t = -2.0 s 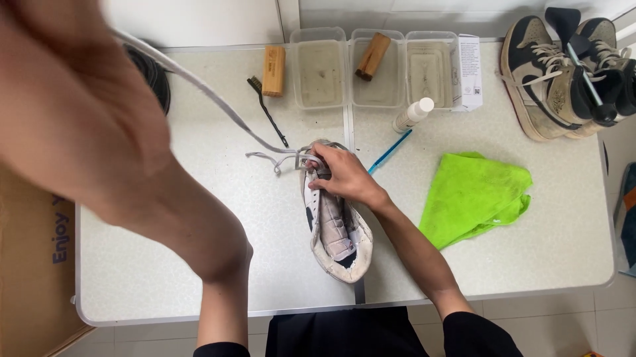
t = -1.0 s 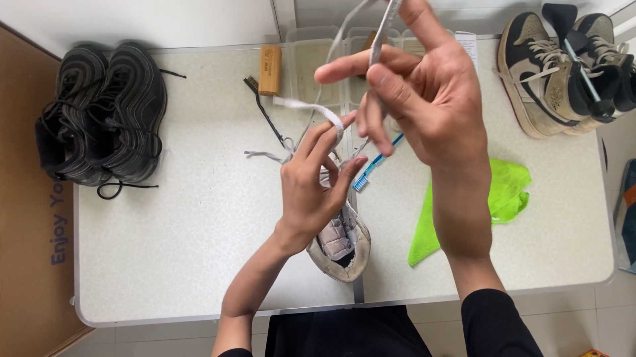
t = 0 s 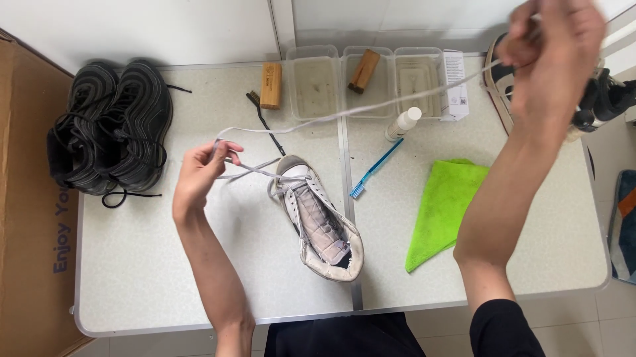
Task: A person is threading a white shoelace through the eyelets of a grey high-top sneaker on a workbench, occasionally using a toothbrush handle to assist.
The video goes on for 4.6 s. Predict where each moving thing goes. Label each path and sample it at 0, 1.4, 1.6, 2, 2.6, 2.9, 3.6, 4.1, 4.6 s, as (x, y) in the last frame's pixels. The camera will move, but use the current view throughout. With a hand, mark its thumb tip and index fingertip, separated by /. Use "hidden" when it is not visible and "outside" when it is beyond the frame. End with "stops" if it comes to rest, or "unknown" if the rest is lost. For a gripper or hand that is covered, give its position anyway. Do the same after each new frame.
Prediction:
white shoelace: (288, 130) (316, 144) (315, 143) (314, 143) (316, 143) (315, 143) (311, 143) (307, 148) (308, 147)
left hand: (228, 141)/(242, 149) (314, 177)/(301, 178) (319, 170)/(307, 174) (317, 167)/(308, 156) (323, 159)/(327, 162) (327, 168)/(326, 163) (318, 181)/(316, 156) (317, 192)/(303, 188) (302, 191)/(303, 180)
right hand: (538, 10)/(516, 5) (333, 177)/(330, 170) (325, 168)/(325, 159) (324, 159)/(324, 157) (329, 165)/(326, 147) (328, 163)/(328, 163) (319, 175)/(318, 175) (317, 184)/(316, 181) (309, 182)/(311, 181)

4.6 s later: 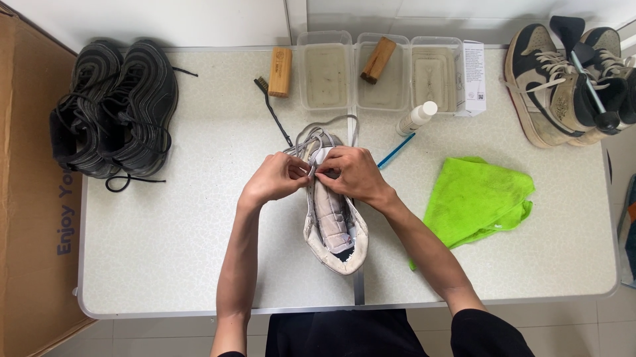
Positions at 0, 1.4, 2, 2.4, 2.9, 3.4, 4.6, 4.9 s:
right hand: (317, 174)/(319, 173) (316, 179)/(319, 174) (315, 174)/(318, 169) (316, 181)/(315, 172) (316, 178)/(311, 165) stops

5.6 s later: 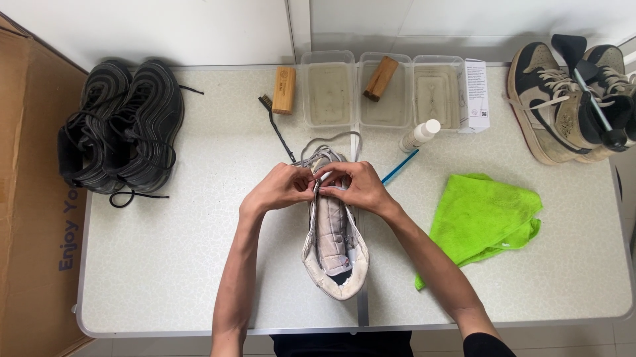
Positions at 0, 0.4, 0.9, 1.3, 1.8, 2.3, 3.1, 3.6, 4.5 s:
left hand: (315, 193)/(308, 194) (316, 192)/(309, 195) (315, 191)/(308, 194) (313, 199)/(315, 188) stops

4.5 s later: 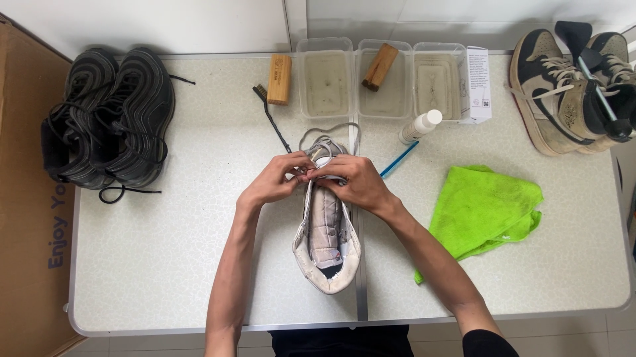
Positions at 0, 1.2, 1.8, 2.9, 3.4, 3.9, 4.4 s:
white shoelace: (321, 145) (320, 145) (306, 158) (319, 157) (315, 161) (271, 194) (288, 187)
left hand: (310, 178)/(313, 178) (298, 167)/(298, 174) (264, 148)/(276, 146) (306, 188)/(302, 190) (293, 166)/(295, 177) (142, 240)/(174, 245) (282, 192)/(279, 176)
right hand: (316, 181)/(310, 177) (318, 180)/(318, 171) (318, 187)/(312, 164) (364, 125)/(356, 119) (368, 187)/(357, 171) (329, 206)/(324, 137) (327, 205)/(323, 141)

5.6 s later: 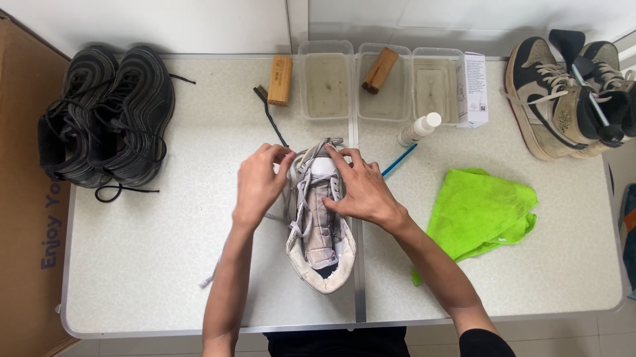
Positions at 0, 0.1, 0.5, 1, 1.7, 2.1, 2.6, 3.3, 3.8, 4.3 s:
grey high-top sneaker: (320, 220) (321, 220) (322, 220) (323, 220) (324, 220) (323, 220) (332, 222) stops
white shoelace: (298, 190) (298, 190) (290, 184) (290, 189) (270, 169) (267, 169) (266, 182) (268, 181) (266, 181) (340, 179)
left hand: (296, 155)/(293, 158) (312, 161)/(304, 158) (266, 136)/(277, 136) (277, 172)/(283, 167) (331, 170)/(335, 160) (327, 176)/(330, 175) (332, 189)/(330, 178) (328, 190)/(337, 162) (333, 188)/(335, 163) (333, 187)/(337, 174)
right hand: (326, 202)/(328, 146) (325, 202)/(329, 148) (329, 202)/(333, 152) (320, 188)/(318, 166) (327, 175)/(326, 176) (329, 193)/(338, 174) (339, 192)/(332, 172) (336, 193)/(330, 175) (344, 189)/(339, 183) (399, 132)/(397, 134)

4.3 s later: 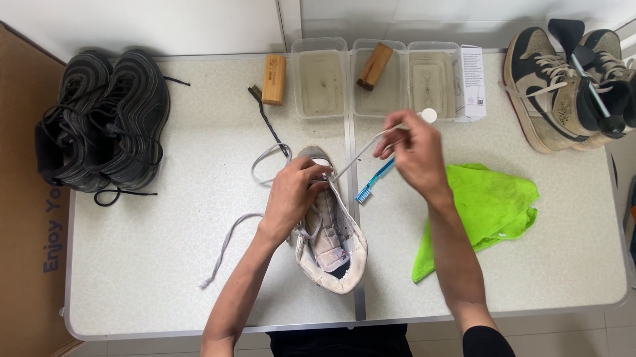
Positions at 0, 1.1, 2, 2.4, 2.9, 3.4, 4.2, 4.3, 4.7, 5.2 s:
white shoelace: (332, 179) (322, 181) (317, 181) (315, 181) (314, 182) (312, 188) stops
left hand: (327, 187)/(330, 174) (312, 193)/(294, 198) (302, 179)/(300, 187) (302, 191)/(303, 182) (304, 182)/(301, 187) (307, 189)/(308, 186) (307, 185)/(308, 183) (306, 187)/(310, 182) (311, 187)/(308, 189) (303, 184)/(305, 189)
right hand: (390, 130)/(388, 132) (361, 160)/(362, 173) (338, 181)/(333, 167) (328, 172)/(331, 172) (321, 173)/(322, 172) (325, 186)/(325, 182) (322, 169)/(326, 172) (323, 173)/(323, 173) (324, 187)/(327, 184) (329, 175)/(329, 167)

